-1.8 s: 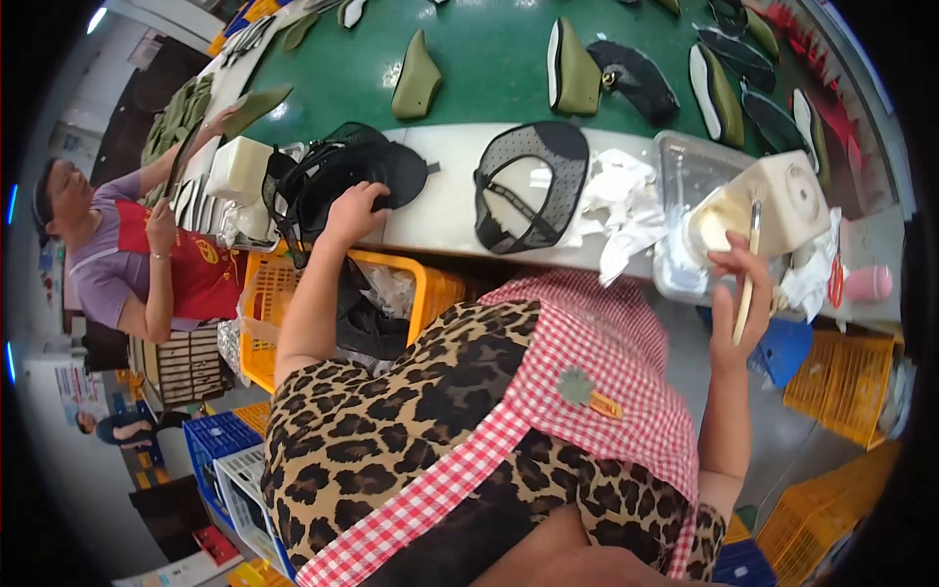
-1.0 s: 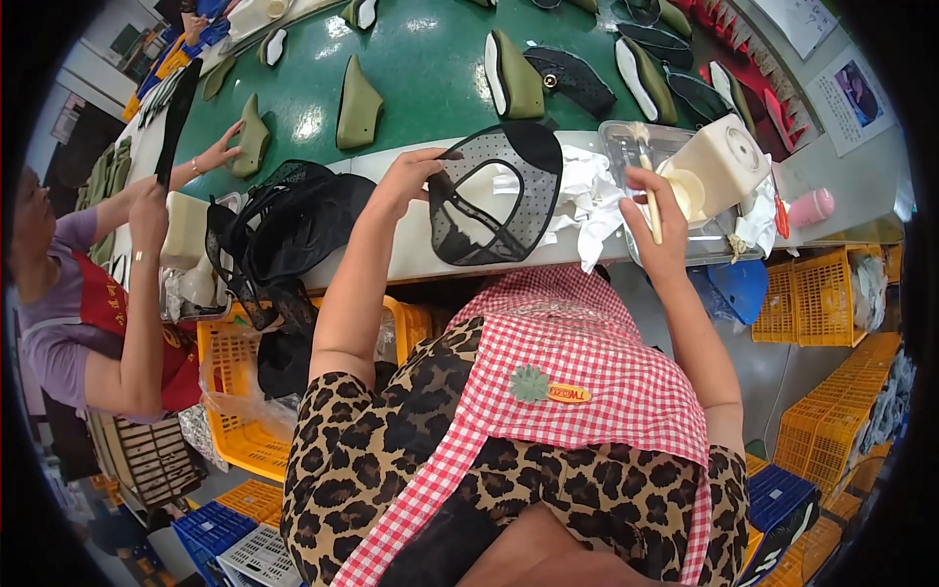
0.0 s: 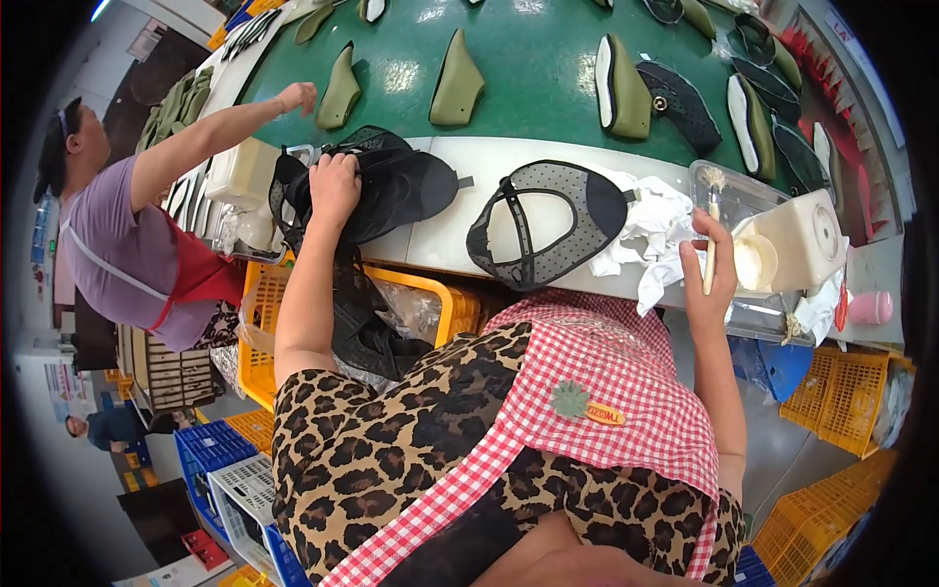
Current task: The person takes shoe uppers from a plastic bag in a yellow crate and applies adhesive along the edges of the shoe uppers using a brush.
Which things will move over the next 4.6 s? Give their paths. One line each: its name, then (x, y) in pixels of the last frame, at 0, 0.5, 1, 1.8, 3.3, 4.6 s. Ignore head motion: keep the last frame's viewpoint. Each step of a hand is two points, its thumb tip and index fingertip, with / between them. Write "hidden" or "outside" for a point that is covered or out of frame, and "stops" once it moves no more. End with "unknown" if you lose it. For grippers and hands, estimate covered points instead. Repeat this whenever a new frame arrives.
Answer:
wooden-handled glue brush: (712, 232) (703, 221) (761, 232) (711, 278) (752, 297) (751, 329)
black dotted mesh shoe upper: (367, 173) (397, 137) (604, 299) (615, 325) (622, 278) (626, 248)
left hand: (357, 174)/(354, 168) (326, 148)/(327, 135) (579, 219)/(597, 205) (655, 314)/(690, 266) (669, 233)/(680, 254) (660, 181)/(677, 185)
right hand: (685, 243)/(699, 219) (669, 240)/(688, 210) (710, 262)/(738, 219) (682, 281)/(696, 267) (740, 291)/(743, 279) (746, 323)/(752, 316)

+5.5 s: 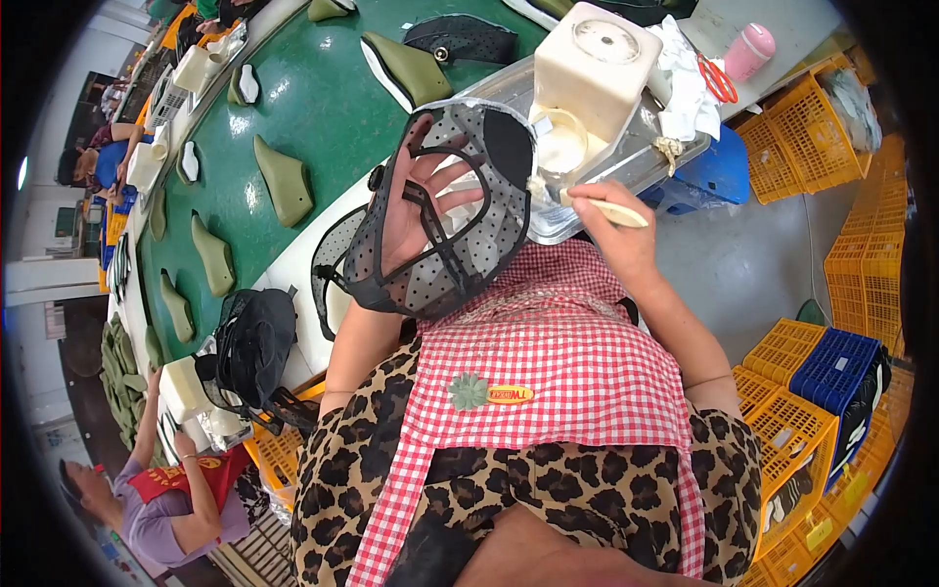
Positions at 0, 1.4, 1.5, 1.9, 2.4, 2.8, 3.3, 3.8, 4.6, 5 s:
wooden-handled glue brush: (590, 205) (596, 191) (607, 175) (603, 174) (582, 197) (584, 183) (574, 186) (584, 185) (574, 220) (570, 214)
black dotted mesh shoe upper: (440, 208) (465, 167) (470, 176) (472, 188) (458, 163) (462, 168) (449, 240) (445, 195) (419, 180) (410, 183)
left hand: (397, 148)/(429, 118) (410, 143)/(408, 100) (417, 141)/(423, 102) (404, 153)/(439, 111) (418, 144)/(409, 105) (476, 206)/(427, 133) (447, 213)/(445, 170) (416, 170)/(485, 167) (381, 157)/(461, 148) (376, 158)/(464, 149)
right hand: (577, 204)/(576, 194) (588, 199)/(577, 173) (601, 178)/(592, 155) (598, 166)/(585, 158) (566, 215)/(564, 189) (553, 212)/(565, 170) (551, 221)/(554, 177) (571, 195)/(566, 167) (564, 223)/(562, 208) (555, 213)/(554, 197)

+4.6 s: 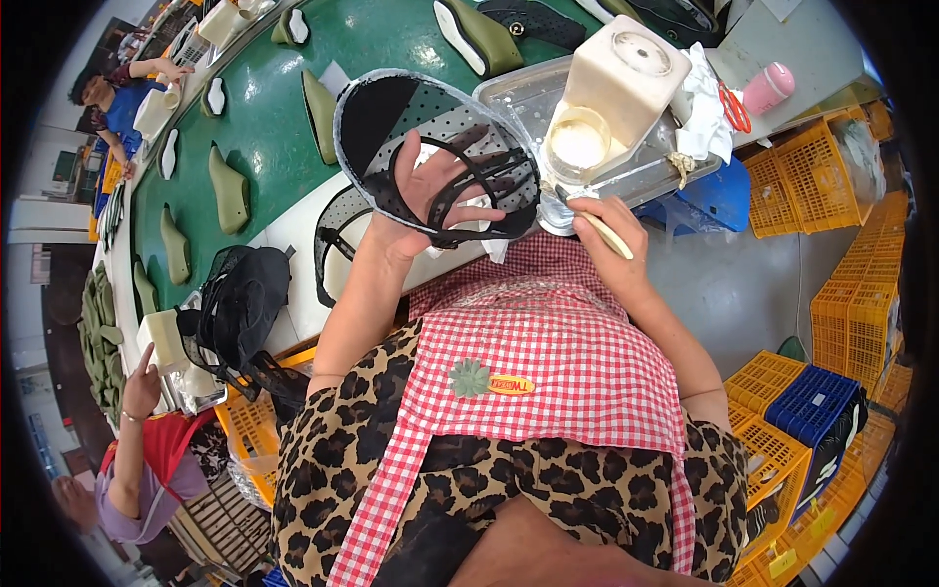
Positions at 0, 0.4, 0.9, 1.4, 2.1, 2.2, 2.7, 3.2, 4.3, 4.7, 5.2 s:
wooden-handled glue brush: (588, 219) (586, 212) (584, 211) (577, 240) (572, 254) (569, 261) (570, 230) (565, 207) (610, 218) (598, 194) (516, 128)
black dotted mesh shoe upper: (342, 239) (342, 239) (342, 239) (342, 239) (342, 239) (342, 239) (342, 239) (342, 239) (342, 239) (328, 239) (218, 262)
black dotted mesh shoe upper: (437, 158) (429, 160) (453, 188) (478, 223) (476, 213) (476, 210) (448, 223) (451, 239) (436, 43) stops
left hand: (409, 126)/(487, 132) (405, 126)/(491, 133) (435, 152)/(511, 136) (450, 181)/(522, 142) (436, 182)/(491, 122) (438, 185)/(485, 118) (407, 195)/(477, 117) (416, 203)/(496, 145) (355, 53)/(365, 63) (344, 222)/(330, 219) (316, 214)/(335, 199)
right hand: (578, 221)/(577, 205) (572, 209)/(573, 193) (570, 209)/(570, 195) (565, 243)/(559, 232) (561, 262)/(549, 249) (558, 272)/(547, 258) (560, 237)/(548, 226) (552, 207)/(552, 192) (605, 216)/(595, 203) (587, 201)/(580, 177) (499, 164)/(492, 121)

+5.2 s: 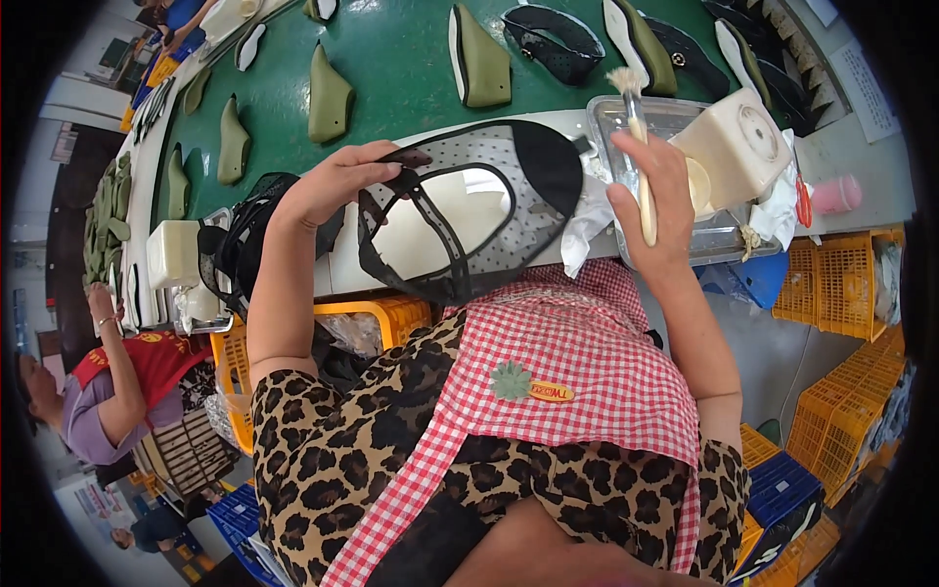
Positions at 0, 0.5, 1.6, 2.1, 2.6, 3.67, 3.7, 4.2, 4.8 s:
wooden-handled glue brush: (640, 158) (666, 216) (695, 224) (691, 248) (682, 256) (660, 259) (659, 258) (647, 252) (654, 237)
black dotted mesh shoe upper: (469, 208) (542, 265) (574, 229) (582, 224) (600, 219) (619, 192) (620, 190) (654, 181) (600, 185)
left hand: (399, 166)/(421, 156) (544, 231)/(577, 189) (602, 218)/(608, 229) (600, 182)/(611, 181) (604, 162)/(612, 158) (595, 117)/(604, 108) (594, 113)/(602, 103) (592, 90)/(596, 62) (586, 142)/(626, 173)
right hand: (611, 184)/(621, 144) (633, 235)/(650, 205) (683, 222)/(685, 208) (678, 247)/(682, 234) (672, 251)/(678, 240) (655, 255)/(658, 242) (653, 257)/(655, 244) (632, 242)/(640, 234) (645, 224)/(652, 213)

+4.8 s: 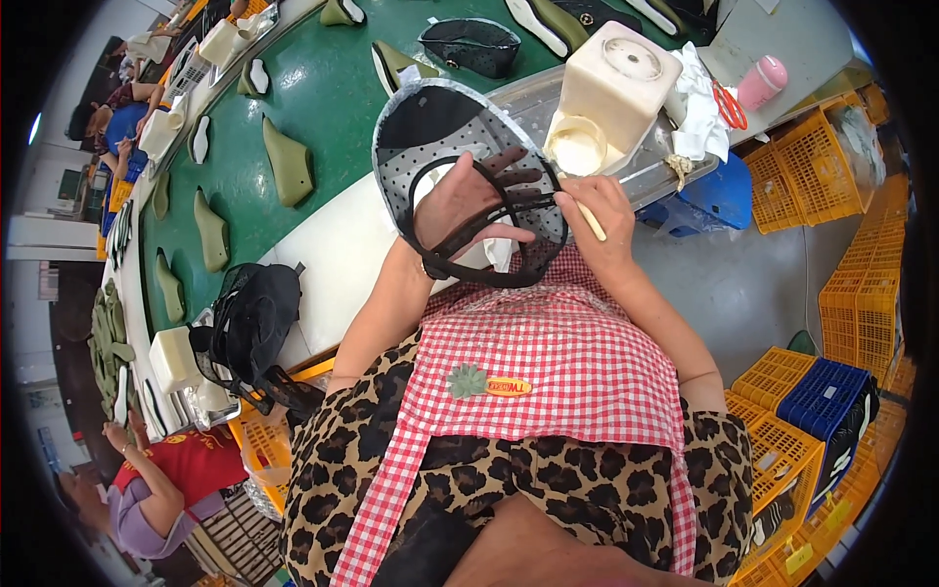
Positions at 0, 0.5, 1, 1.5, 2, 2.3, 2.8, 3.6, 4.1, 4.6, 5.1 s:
wooden-handled glue brush: (578, 205) (589, 188) (593, 222) (586, 226) (570, 245) (578, 260) (565, 227) (578, 221) (548, 153) (504, 61) outside
black dotted mesh shoe upper: (469, 183) (487, 175) (469, 163) (502, 197) (498, 212) (495, 210) (480, 211) (410, 186) (420, 177) (397, 118) (393, 21)
left hand: (467, 147)/(528, 157) (466, 132)/(524, 148) (441, 123)/(504, 135) (508, 185)/(526, 154) (495, 194)/(519, 152) (498, 185)/(512, 134) (434, 197)/(488, 141) (353, 171)/(434, 119) (366, 150)/(414, 116) (400, 198)/(418, 183) (340, 343)/(342, 341)
right hand: (564, 196)/(567, 184) (577, 191)/(577, 171) (578, 223)/(578, 206) (572, 228)/(571, 216) (555, 250)/(551, 239) (561, 273)/(549, 261) (553, 232)/(544, 222) (566, 227)/(556, 215) (521, 185)/(525, 144) (470, 79)/(482, 59) outside

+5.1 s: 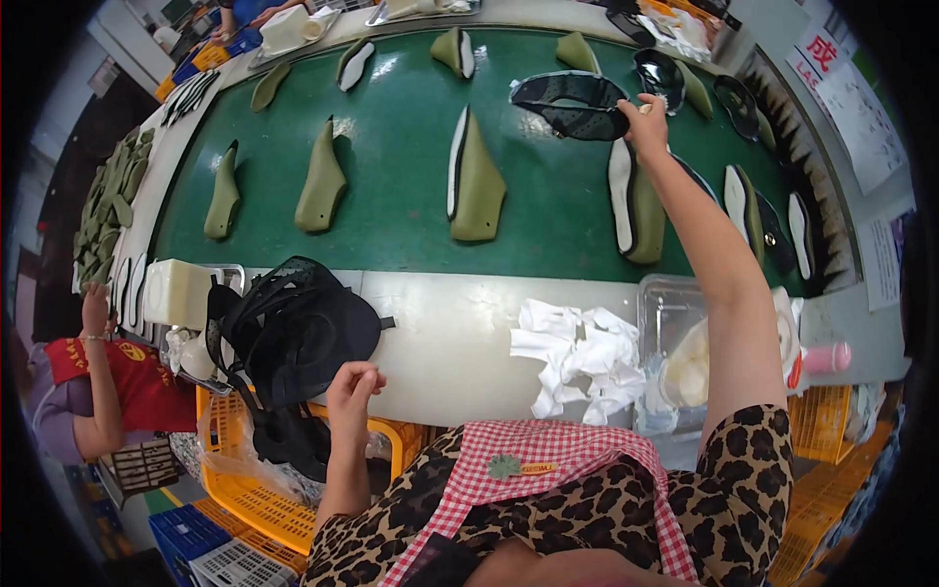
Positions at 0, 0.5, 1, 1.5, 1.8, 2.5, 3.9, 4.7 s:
wooden-handled glue brush: (646, 107) (644, 114) (537, 252) (504, 292) (520, 283) (605, 354) (661, 366) (662, 385)
black dotted mesh shoe upper: (572, 104) (549, 104) stops
black dotted mesh shoe upper: hidden hidden hidden (419, 354) (434, 360) (510, 424) (548, 358) (545, 372)
stack of black mesh shoe uppers: (301, 330) (298, 334) (358, 296) (380, 288) stops
left hand: (373, 378)/(375, 377) (270, 352)/(242, 302) (302, 323)/(301, 302) (349, 350)/(351, 304) (388, 367)/(390, 305) (550, 369)/(569, 342) (591, 352)/(595, 351) (605, 318)/(613, 313)
right hand: (621, 103)/(639, 100) (613, 116)/(630, 102) (512, 286)/(520, 251) (489, 322)/(488, 294) (516, 309)/(505, 291) (590, 373)/(590, 350) (652, 367)/(656, 355) (653, 381)/(657, 372)

